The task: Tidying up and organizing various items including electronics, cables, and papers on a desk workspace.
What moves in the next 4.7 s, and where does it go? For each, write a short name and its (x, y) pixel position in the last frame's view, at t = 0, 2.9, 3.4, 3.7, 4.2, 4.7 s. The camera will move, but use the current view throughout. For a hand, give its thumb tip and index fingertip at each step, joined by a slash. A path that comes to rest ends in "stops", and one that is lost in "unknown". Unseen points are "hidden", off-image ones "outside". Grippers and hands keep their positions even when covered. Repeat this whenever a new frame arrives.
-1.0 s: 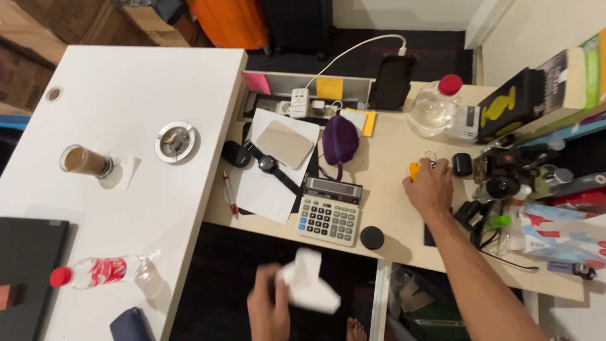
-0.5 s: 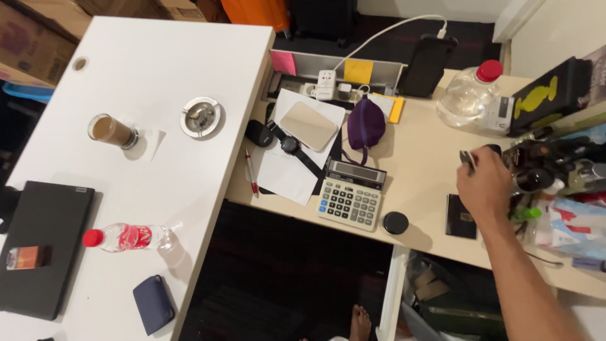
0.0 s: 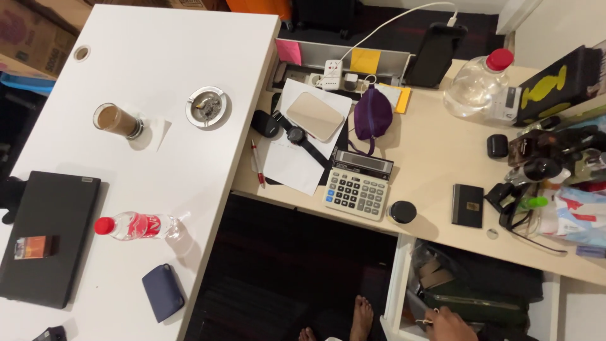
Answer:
white tissue: hidden hidden hidden hidden (330, 328) (314, 299)
black bundle in clear plastic: hidden (522, 340) (491, 316) (489, 318) (493, 309) hidden
right hand: (431, 326)/(430, 317) (504, 339)/outside (475, 315)/(479, 304) (443, 318)/(463, 304) (342, 306)/(353, 291) (367, 274)/(366, 278)

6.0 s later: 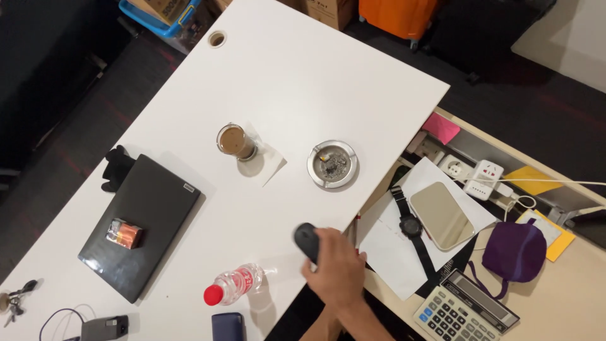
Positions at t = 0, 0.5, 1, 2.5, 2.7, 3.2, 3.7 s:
black computer mouse: (309, 242) (294, 232) stops
red and white pen: (357, 230) (357, 230) (453, 312) outside stops
purple zip pouch: (514, 251) (514, 251) (514, 251) (538, 270) (562, 294) (568, 292) (568, 292)
white sheet of paper: (415, 232) (415, 232) (415, 232) (415, 232) (415, 232) (415, 238) (396, 260)
left hand: (364, 256)/(349, 250) (361, 275)/(355, 271) outside/(445, 331) (411, 289)/(408, 282) (369, 249)/(358, 225) (371, 244)/(361, 227) (349, 265)/(346, 265)
right hand: (311, 258)/(324, 229) (322, 242)/(331, 223) (459, 324)/(477, 301) (532, 278)/(569, 273) (553, 304)/(594, 301) (403, 236)/(426, 205) (415, 230)/(435, 202)

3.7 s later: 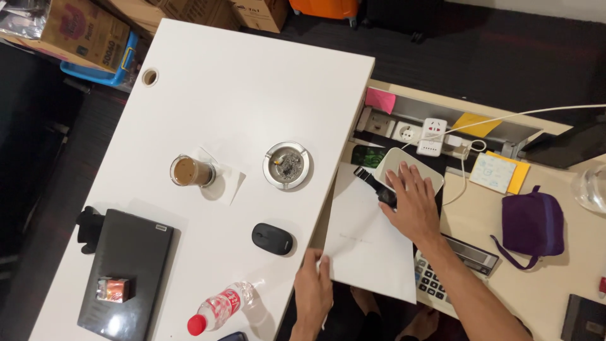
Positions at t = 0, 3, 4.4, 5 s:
left hand: (324, 257)/(323, 257) outside outside outside

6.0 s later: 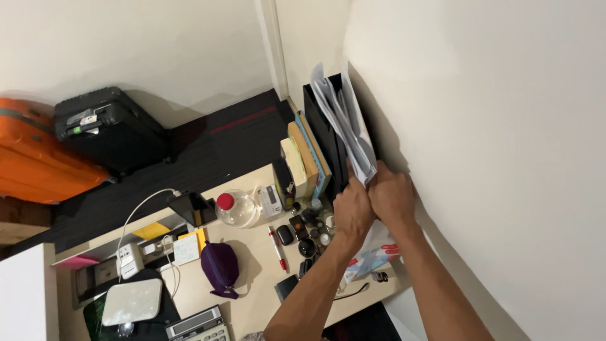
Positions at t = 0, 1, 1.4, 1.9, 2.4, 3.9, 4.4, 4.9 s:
white-framed folding mirror: (133, 301) (133, 301) (136, 303) (134, 316) (183, 295) (195, 223) (200, 217) (203, 217)
yellow sticky note pad: (194, 244) (194, 244) (194, 244) (194, 244) (194, 244) outside outside (163, 332)
used white and yellow sticky notes: (186, 249) (186, 249) (186, 249) (186, 249) (186, 249) outside outside outside
left hand: (369, 187)/(342, 163) outside outside outside outside outside outside outside/(161, 335)
right hand: (376, 178)/(376, 175) outside (141, 335)/(135, 308) outside/(111, 305) (156, 302)/(166, 292) (174, 228)/(167, 221) (183, 219)/(180, 215) (151, 337)/(158, 329)

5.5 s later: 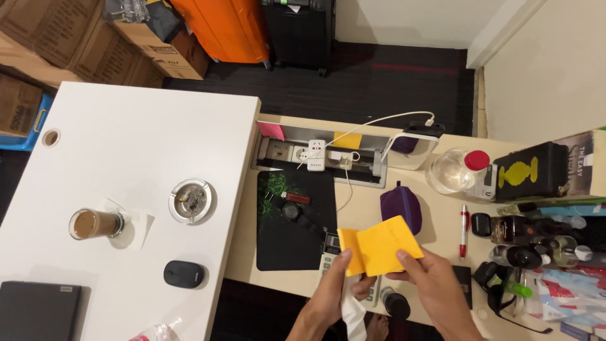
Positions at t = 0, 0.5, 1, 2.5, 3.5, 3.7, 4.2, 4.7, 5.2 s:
white tissue: (353, 311) (364, 329) (402, 323) hidden hidden hidden hidden hidden hidden
yellow sticky note pad: (352, 252) (381, 270) (459, 272) (534, 203) (460, 318) (461, 313) (441, 218) (453, 218) (454, 221)
used white and yellow sticky notes: (390, 245) (497, 326) (475, 339) (529, 256) outside outside (440, 263) (446, 306) (455, 296)
left hand: (348, 249)/(374, 261) (369, 268)/(403, 257) (452, 278)/(434, 281) (459, 219)/(468, 195) (450, 285)/(466, 268) (446, 276)/(457, 259) (449, 242)/(433, 217) (441, 236)/(452, 218) (442, 240)/(452, 223)
right hand: (401, 253)/(388, 250) (487, 295)/(469, 295) (470, 294)/(462, 295) (557, 223)/(541, 224) (480, 339)/(467, 334) (482, 334)/(468, 329) (454, 237)/(445, 235) (456, 275)/(450, 264) (465, 265)/(466, 252)

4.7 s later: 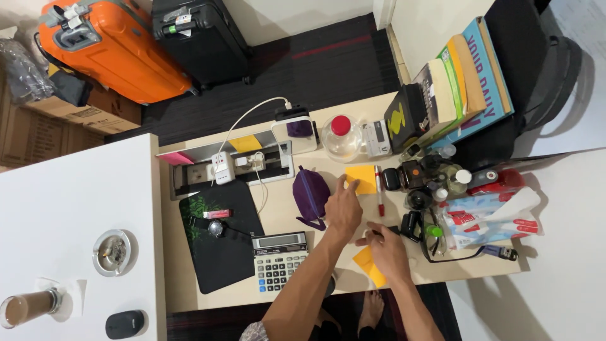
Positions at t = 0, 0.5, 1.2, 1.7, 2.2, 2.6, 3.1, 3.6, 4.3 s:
white tissue: hidden hidden (252, 311) (303, 323) (334, 331) outside outside outside hidden
purple zip pouch: (312, 194) (312, 194) (311, 192) (420, 235) (415, 340) (321, 310) (315, 255) hidden hidden
used white and yellow sticky notes: (370, 265) (377, 253) (319, 236) (441, 299) (386, 327) outside (324, 273) outside outside
grey desktop calculator: (281, 262) (281, 262) (281, 262) (281, 262) (281, 262) (281, 262) (281, 262) (281, 262) (316, 248)
small bottle with black cap: (330, 284) (330, 284) (330, 284) (330, 284) (330, 284) (330, 284) (330, 284) (330, 284) (385, 303)
left hand: (351, 202)/(357, 181) (352, 205)/(358, 186) (242, 257)/(246, 248) (279, 326)/(284, 322) (332, 294)/(328, 285) (298, 340)/(298, 329) outside outside (299, 278)/(284, 262)
right hand: (372, 234)/(368, 224) (377, 221)/(380, 208) (306, 206)/(324, 190) (332, 286)/(336, 281) outside (321, 326)/(325, 317) (311, 255)/(324, 245) (298, 329)/(303, 317) (373, 313)/(390, 292)

